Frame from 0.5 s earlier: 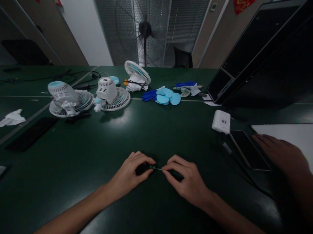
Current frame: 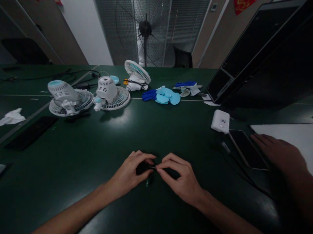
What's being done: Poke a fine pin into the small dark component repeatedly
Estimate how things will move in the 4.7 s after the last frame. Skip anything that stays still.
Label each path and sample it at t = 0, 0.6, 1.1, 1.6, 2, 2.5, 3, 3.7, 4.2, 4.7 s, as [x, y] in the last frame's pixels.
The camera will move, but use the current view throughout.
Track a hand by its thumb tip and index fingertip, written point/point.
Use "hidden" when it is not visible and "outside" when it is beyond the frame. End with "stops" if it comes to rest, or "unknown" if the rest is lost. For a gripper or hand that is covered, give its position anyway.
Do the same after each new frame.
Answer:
fine metal pin: [154, 168] [162, 162] stops
small black plastic housing: [147, 166] [110, 134] [97, 128] stops
tiny green circuit board: [148, 182] [148, 182] [148, 182] [137, 161] [107, 136] hidden hidden hidden hidden [96, 127]
left hand: [151, 171]/[156, 158] [111, 139]/[112, 131] [145, 194]/[154, 186] [135, 162]/[137, 163] [106, 138]/[106, 136] [102, 136]/[101, 132] [89, 124]/[87, 120] [93, 126]/[88, 121] [97, 128]/[94, 123] [97, 129]/[95, 125]
right hand: [160, 169]/[156, 169] [168, 164]/[163, 164] [168, 163]/[164, 163] [168, 164]/[164, 165] stops

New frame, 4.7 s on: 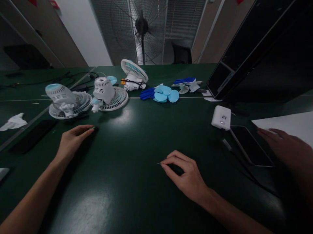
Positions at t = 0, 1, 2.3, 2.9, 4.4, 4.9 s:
fine metal pin: [159, 163] [159, 161] [161, 165] [159, 165] [167, 154] [166, 154]
small black plastic housing: [94, 130] [94, 130] [149, 162] [149, 162] [107, 125] [107, 125]
tiny green circuit board: [93, 128] hidden [154, 164] [155, 167] hidden [123, 138]
left hand: [95, 130]/[93, 126] [94, 129]/[93, 128] [156, 168]/[158, 164] [156, 168]/[158, 166] [155, 184]/[164, 191] [123, 142]/[123, 139]
right hand: [164, 165]/[160, 166] [165, 164]/[161, 164] [169, 167]/[164, 168] [166, 168]/[162, 170] [172, 156]/[169, 158] [171, 157]/[169, 158]

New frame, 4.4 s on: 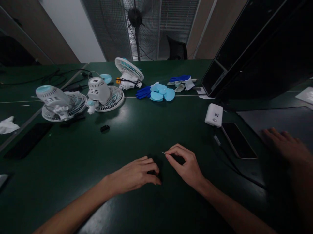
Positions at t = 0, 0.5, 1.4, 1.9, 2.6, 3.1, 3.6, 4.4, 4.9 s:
fine metal pin: [163, 153] [163, 153] [163, 153] [163, 153] [163, 153] [163, 153] [163, 155] [161, 158] [158, 159]
small black plastic housing: [105, 129] [105, 129] [106, 128] [106, 127] [105, 126] [105, 126] [154, 156] stops
tiny green circuit board: hidden [122, 140] hidden hidden hidden hidden hidden [155, 158] [153, 158]
left hand: [153, 181]/[161, 186] [121, 144]/[121, 141] [104, 126]/[103, 124] [105, 127]/[103, 125] [105, 129]/[105, 127] [105, 129]/[104, 127] [147, 162]/[154, 159] [154, 161]/[157, 158] [154, 162]/[157, 158]
right hand: [168, 155]/[166, 156] [168, 156]/[165, 156] [167, 155]/[165, 156] [168, 155]/[165, 156] [168, 155]/[165, 156] [168, 155]/[165, 157] [168, 157]/[165, 158] [168, 160]/[163, 160] [165, 160]/[160, 161]

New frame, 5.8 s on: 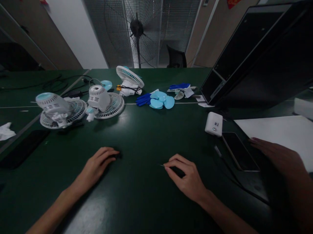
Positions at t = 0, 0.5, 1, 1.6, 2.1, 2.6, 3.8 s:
small black plastic housing: [117, 155] [95, 142] stops
left hand: [115, 159]/[119, 154] [94, 146]/[90, 141] [85, 147]/[85, 145] [83, 144]/[82, 140] [84, 145]/[82, 141] [82, 142]/[81, 139] [93, 146]/[92, 141]

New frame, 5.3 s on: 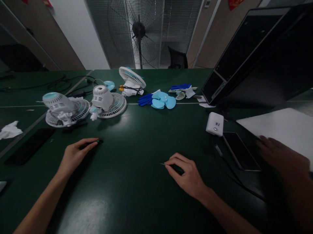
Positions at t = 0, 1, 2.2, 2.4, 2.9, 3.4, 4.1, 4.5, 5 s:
fine metal pin: [163, 164] [161, 164] [153, 179] [160, 171] [162, 168] stops
small black plastic housing: [99, 141] [116, 155] [150, 176] [153, 175] [118, 149] [104, 142] stops
tiny green circuit board: hidden hidden [152, 179] hidden hidden hidden [99, 143] [103, 141] [105, 141]
left hand: [99, 144]/[98, 139] [118, 156]/[116, 156] [154, 179]/[156, 175] [154, 180]/[156, 175] [117, 153]/[119, 148] [102, 149]/[103, 140] [100, 147]/[98, 141] [104, 145]/[103, 139] [104, 146]/[106, 140]
right hand: [168, 165]/[164, 166] [167, 167]/[164, 168] [160, 180]/[157, 181] [166, 173]/[163, 174] [168, 170]/[165, 171] stops

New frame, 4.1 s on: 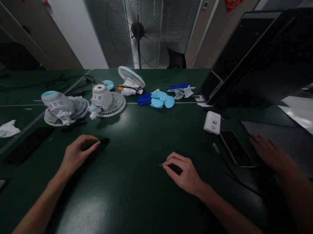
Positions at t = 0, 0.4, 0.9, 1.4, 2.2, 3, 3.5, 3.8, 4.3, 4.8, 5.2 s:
fine metal pin: [160, 165] [160, 165] [160, 165] [160, 165] [160, 166] [159, 171] [160, 173] [160, 173] [158, 170] stops
small black plastic housing: [104, 141] [104, 141] [105, 141] [106, 140] [130, 156] [149, 170] [150, 170] [151, 171] [152, 169] [87, 137] [86, 138]
tiny green circuit board: [99, 141] [103, 139] [105, 139] hidden hidden [153, 171] [157, 167] [153, 161] hidden hidden hidden
left hand: [100, 145]/[97, 140] [104, 143]/[103, 137] [104, 144]/[106, 138] [103, 145]/[107, 138] [129, 158]/[133, 155] [150, 175]/[155, 168] [150, 175]/[155, 168] [150, 175]/[155, 167] [150, 176]/[157, 167] [91, 142]/[91, 135] [79, 141]/[82, 136]
right hand: [166, 167]/[163, 167] [166, 167]/[163, 167] [166, 166]/[163, 167] [166, 167]/[163, 167] [165, 168]/[163, 169] [165, 172]/[162, 173] [166, 173]/[163, 176] [166, 173]/[163, 176] [164, 172]/[161, 173] stops

